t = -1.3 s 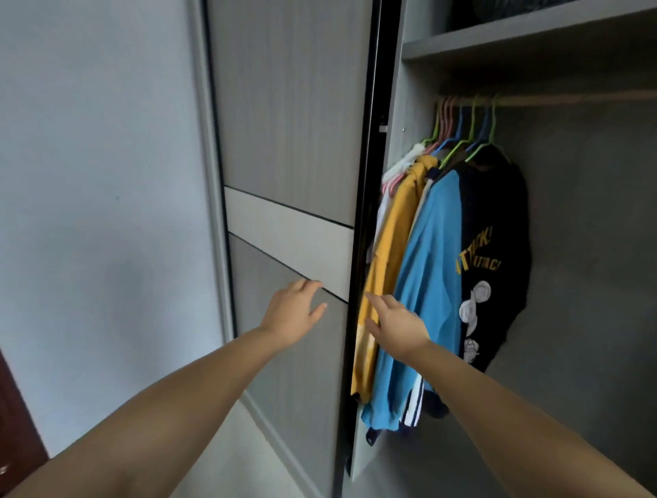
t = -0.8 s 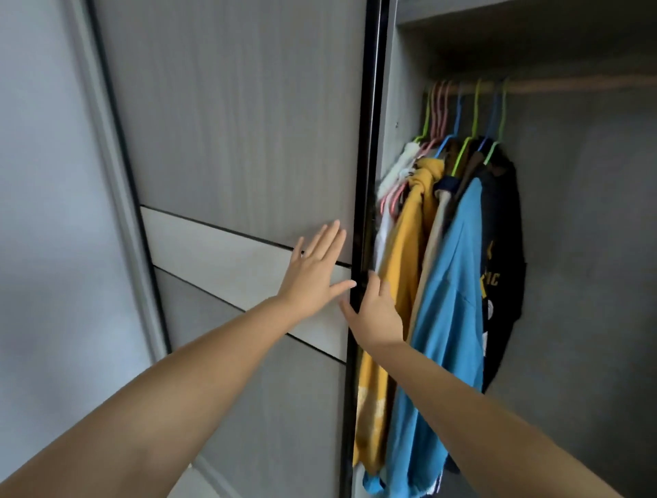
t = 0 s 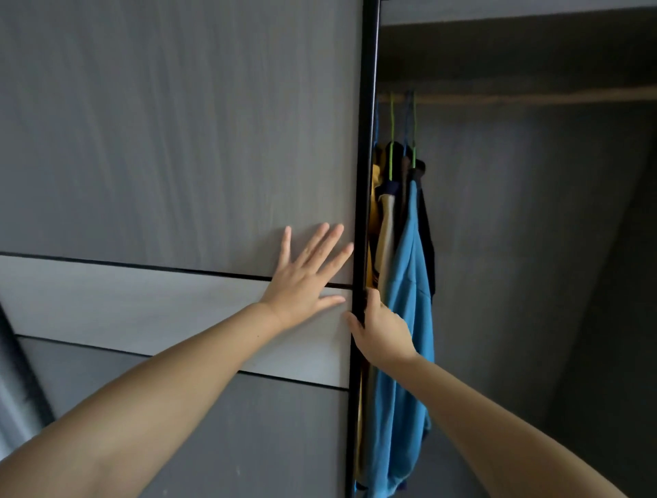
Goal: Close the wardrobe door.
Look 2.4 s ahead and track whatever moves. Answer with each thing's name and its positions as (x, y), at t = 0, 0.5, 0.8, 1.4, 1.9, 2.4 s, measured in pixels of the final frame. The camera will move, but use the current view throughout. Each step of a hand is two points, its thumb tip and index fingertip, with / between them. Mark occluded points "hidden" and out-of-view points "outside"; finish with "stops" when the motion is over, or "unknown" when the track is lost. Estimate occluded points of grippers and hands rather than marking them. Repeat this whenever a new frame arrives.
gray sliding wardrobe door with white stripe: (185, 271) (296, 281) (350, 281) (454, 280) (535, 290) (571, 293)
left hand: (340, 298)/(344, 241) (438, 303)/(462, 246) (475, 308)/(515, 241) (573, 314)/(635, 237) outside outside
right hand: (349, 308)/(366, 286) (487, 323)/(505, 302) (592, 334)/(642, 296) (603, 319)/outside outside outside

